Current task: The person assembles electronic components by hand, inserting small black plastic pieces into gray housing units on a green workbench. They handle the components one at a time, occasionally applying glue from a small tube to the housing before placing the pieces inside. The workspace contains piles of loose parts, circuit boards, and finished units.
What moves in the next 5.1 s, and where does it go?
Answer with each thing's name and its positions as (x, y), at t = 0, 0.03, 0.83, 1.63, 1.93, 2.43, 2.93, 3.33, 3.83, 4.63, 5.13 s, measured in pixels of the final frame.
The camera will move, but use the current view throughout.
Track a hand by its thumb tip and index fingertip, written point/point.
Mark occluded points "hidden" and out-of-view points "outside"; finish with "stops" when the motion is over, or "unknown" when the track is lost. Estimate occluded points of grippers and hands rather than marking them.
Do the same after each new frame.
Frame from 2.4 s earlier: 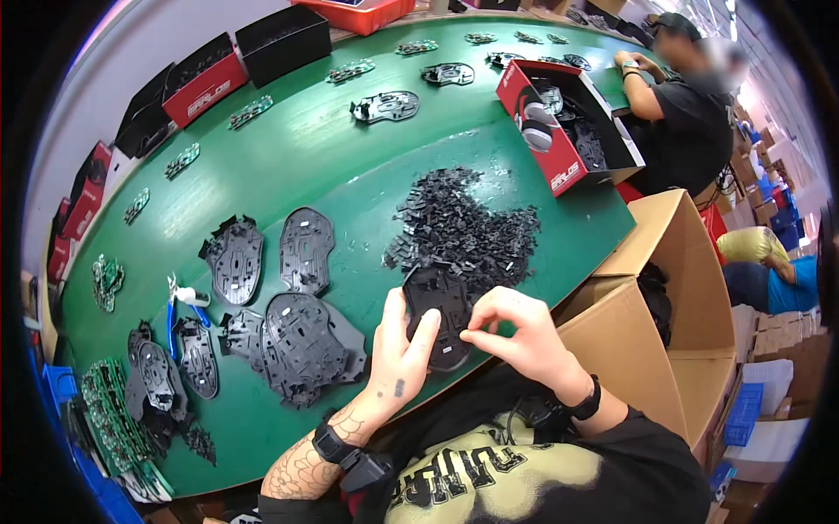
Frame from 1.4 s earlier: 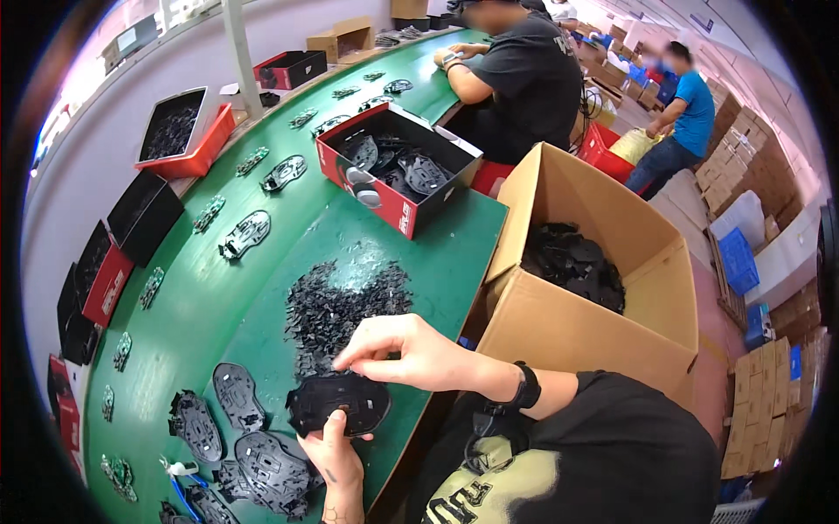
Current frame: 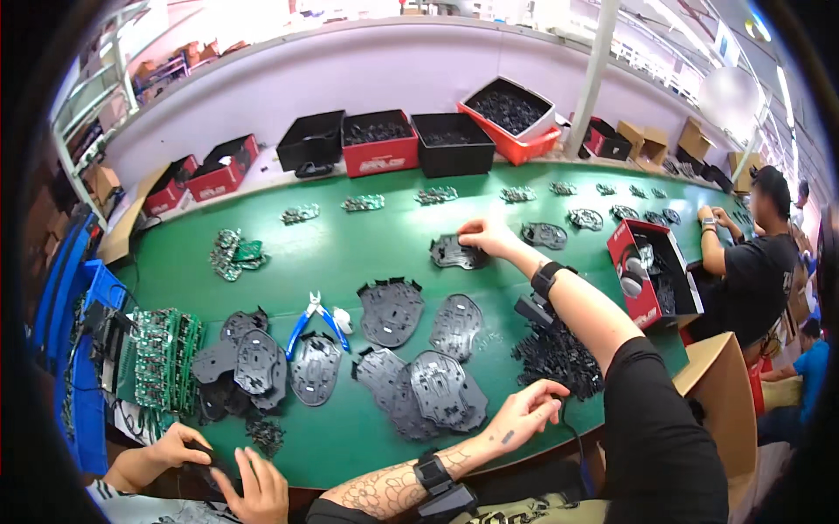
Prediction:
black plastic mouse base housing: (459, 252) (457, 257) (492, 256) stops
black plastic mouse base housing: (456, 327) (456, 327) (485, 328) (535, 383) (537, 384) (539, 386) (541, 388) (540, 388) (536, 385) (540, 382) (540, 376)
black plastic mouse base housing: (442, 389) (442, 389) (442, 389) (442, 389) (442, 389) (442, 389) (442, 389) (442, 389) (442, 389) (420, 392) (547, 412)
left hand: (556, 403)/(565, 393) (556, 403)/(565, 392) (546, 400)/(555, 392) (526, 383)/(526, 361) (531, 383)/(531, 363) (536, 389)/(530, 367) (538, 392)/(532, 370) (539, 393)/(530, 366) (536, 389)/(532, 370) (521, 405)/(520, 379) (538, 393)/(539, 372)
right hand: (462, 247)/(460, 239) (459, 248)/(458, 241) (489, 336)/(487, 302) (612, 319)/(614, 312) (605, 311)/(607, 307) (570, 411)/(568, 403) (558, 412)/(560, 404) (560, 413)/(561, 404) (555, 405)/(559, 399) (455, 408)/(457, 393) (568, 405)/(568, 390)

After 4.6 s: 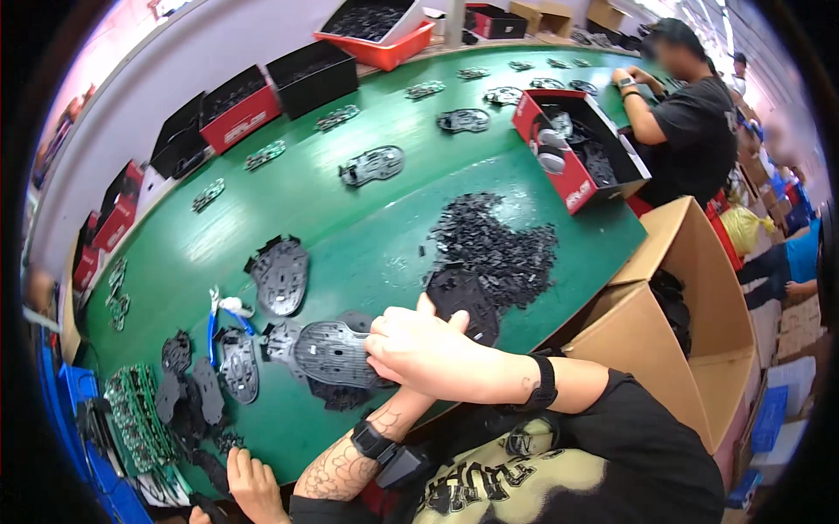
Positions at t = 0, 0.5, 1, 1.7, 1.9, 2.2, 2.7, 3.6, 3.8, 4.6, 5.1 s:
black plastic mouse base housing: (463, 304) (454, 302) (444, 304) (418, 296) (420, 294) (422, 297) (424, 293) (458, 304) (454, 303) (435, 299) (426, 294)
black plastic mouse base housing: (336, 352) (481, 339) (481, 326) (464, 312) (466, 309) (469, 311) (466, 309) (490, 311) (484, 310) (451, 302) (440, 296)
black plastic mouse base housing: (357, 324) (357, 324) (357, 324) (357, 324) (357, 324) (357, 324) (357, 324) (343, 333) (389, 340) (480, 327) (473, 317)
left hand: (453, 334)/(445, 303) (465, 319)/(463, 290) (466, 318)/(452, 284) (450, 306)/(429, 285) (453, 307)/(428, 285) (456, 309)/(433, 292) (451, 306)/(432, 294) (470, 332)/(442, 295) (467, 322)/(443, 290) (470, 330)/(446, 284) (461, 317)/(440, 278)
right hand: (380, 358)/(375, 341) (505, 327)/(496, 310) (564, 247)/(566, 242) (507, 334)/(501, 324) (501, 338)/(497, 329) (501, 337)/(499, 328) (493, 330)/(493, 319) (386, 361)/(370, 334) (435, 328)/(410, 308) (538, 233)/(535, 225) (551, 230)/(552, 222)

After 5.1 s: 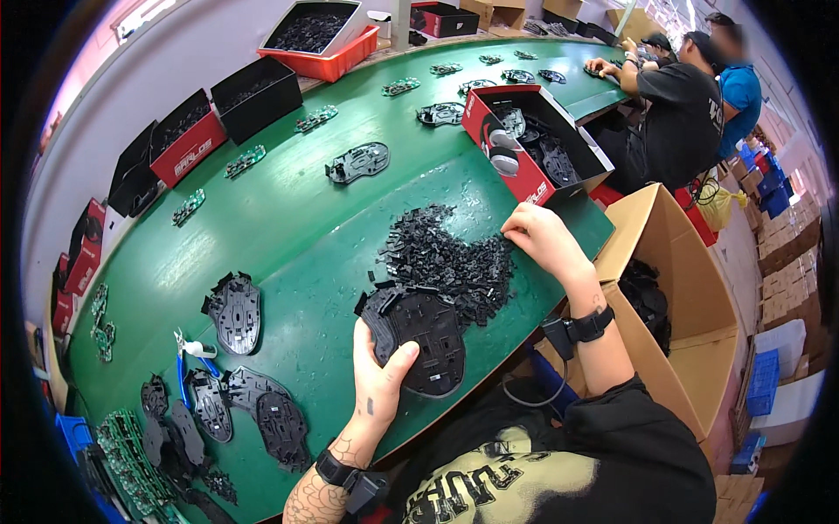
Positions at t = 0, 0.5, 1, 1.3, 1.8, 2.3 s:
black plastic mouse base housing: (378, 321) (361, 318) (361, 319) (360, 320) (362, 319) (370, 312)
black plastic mouse base housing: (427, 342) (417, 330) stops
left hand: (415, 343)/(392, 302) (410, 333)/(375, 303) (412, 337)/(371, 306) (410, 336)/(370, 308) (407, 334)/(372, 309) (409, 328)/(377, 308)
right hand: (510, 234)/(510, 226) (462, 349)/(454, 343) (458, 351)/(455, 344) (455, 349)/(456, 341) (450, 346)/(450, 339) (454, 339)/(453, 333)

